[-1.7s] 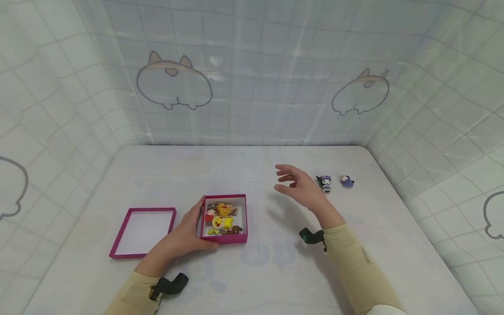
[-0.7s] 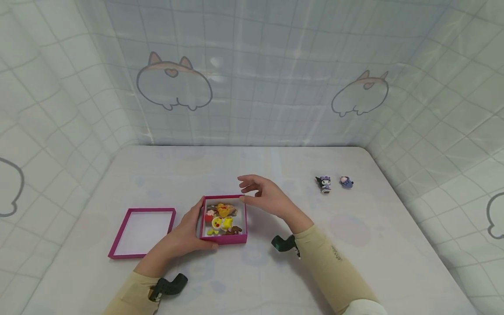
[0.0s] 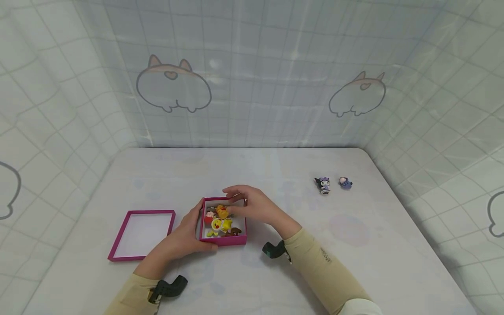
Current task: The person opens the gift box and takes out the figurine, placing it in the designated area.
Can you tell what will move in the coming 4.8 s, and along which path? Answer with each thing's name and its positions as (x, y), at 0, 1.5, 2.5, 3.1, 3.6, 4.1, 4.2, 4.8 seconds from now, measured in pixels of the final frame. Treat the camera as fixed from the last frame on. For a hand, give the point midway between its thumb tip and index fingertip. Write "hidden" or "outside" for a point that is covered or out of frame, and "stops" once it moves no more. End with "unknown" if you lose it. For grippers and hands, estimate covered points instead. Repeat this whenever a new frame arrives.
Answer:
Winnie the Pooh figurine: (222, 212) (222, 211) (223, 210) (223, 209) (222, 210) (227, 205) (228, 203) (243, 197)
right hand: (217, 202) (212, 215) (213, 217) (209, 215) (211, 214) (215, 208) (217, 208) (231, 200)

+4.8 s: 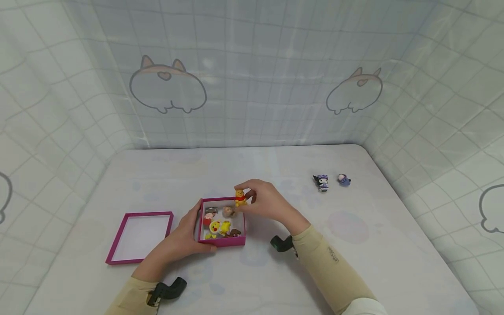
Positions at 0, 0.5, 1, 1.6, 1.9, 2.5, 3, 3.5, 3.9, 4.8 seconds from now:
Winnie the Pooh figurine: (240, 198) (251, 194) (263, 192) (281, 189) (287, 186) (298, 182) (302, 182) (301, 183) (301, 183) hidden
right hand: (229, 201) (239, 197) (251, 194) (270, 190) (277, 187) (288, 182) (293, 182) (293, 184) (294, 184) (288, 174)

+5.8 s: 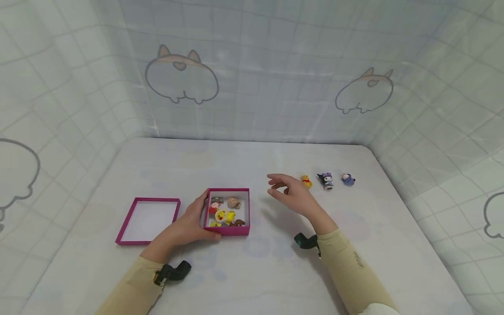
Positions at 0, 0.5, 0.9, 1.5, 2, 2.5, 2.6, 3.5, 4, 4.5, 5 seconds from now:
yellow Pikachu figurine: (224, 217) (224, 217) (224, 217) (224, 217) (224, 217) (221, 215) (221, 215) (221, 214) (220, 204) stops
right hand: (261, 185) (235, 192) (223, 203) (218, 214) (215, 214) (210, 217) (212, 218) (211, 217) (210, 205) (213, 203) (213, 209)

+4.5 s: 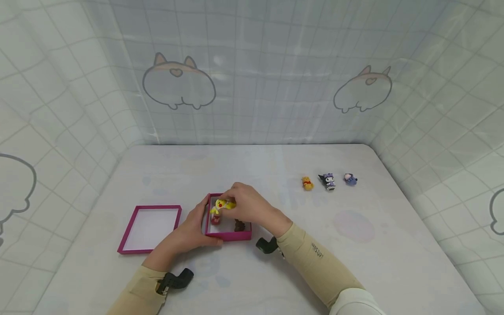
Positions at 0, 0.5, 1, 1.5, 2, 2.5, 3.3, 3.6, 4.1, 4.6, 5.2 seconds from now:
yellow Pikachu figurine: (223, 206) (222, 209) (223, 211) (225, 203) (226, 202) (227, 200) (236, 185) (239, 185) (253, 182) (267, 181) (276, 180)
right hand: (213, 209) (213, 214) (209, 216) (213, 205) (214, 206) (213, 206) (222, 188) (226, 188) (240, 184) (256, 183) (265, 181)

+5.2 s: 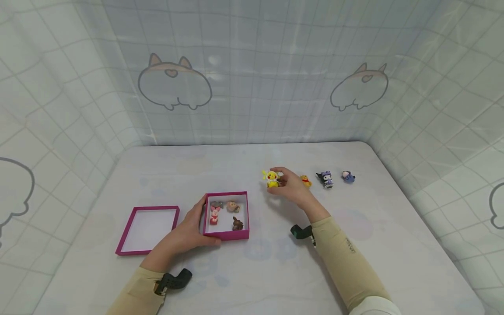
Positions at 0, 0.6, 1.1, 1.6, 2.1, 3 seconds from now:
right hand: (262, 180) (267, 182) (268, 182) (268, 182) (270, 179) (238, 200)

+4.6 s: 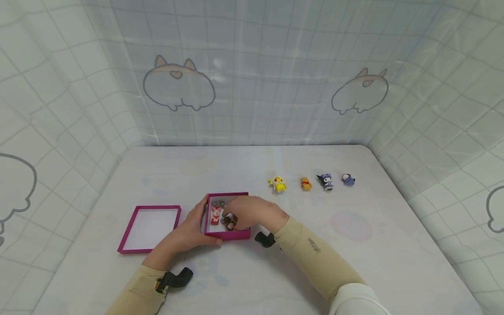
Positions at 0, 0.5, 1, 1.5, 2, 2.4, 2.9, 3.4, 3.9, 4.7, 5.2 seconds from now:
dark brown figurine: (230, 222) (229, 215) (234, 203) (239, 200) (247, 198) (263, 200) (284, 202) (306, 204) (325, 204) (356, 203) (366, 207)
right hand: (221, 225) (219, 222) (221, 208) (225, 205) (233, 203) (249, 203) (272, 204) (294, 204) (314, 204) (345, 203) (357, 210)

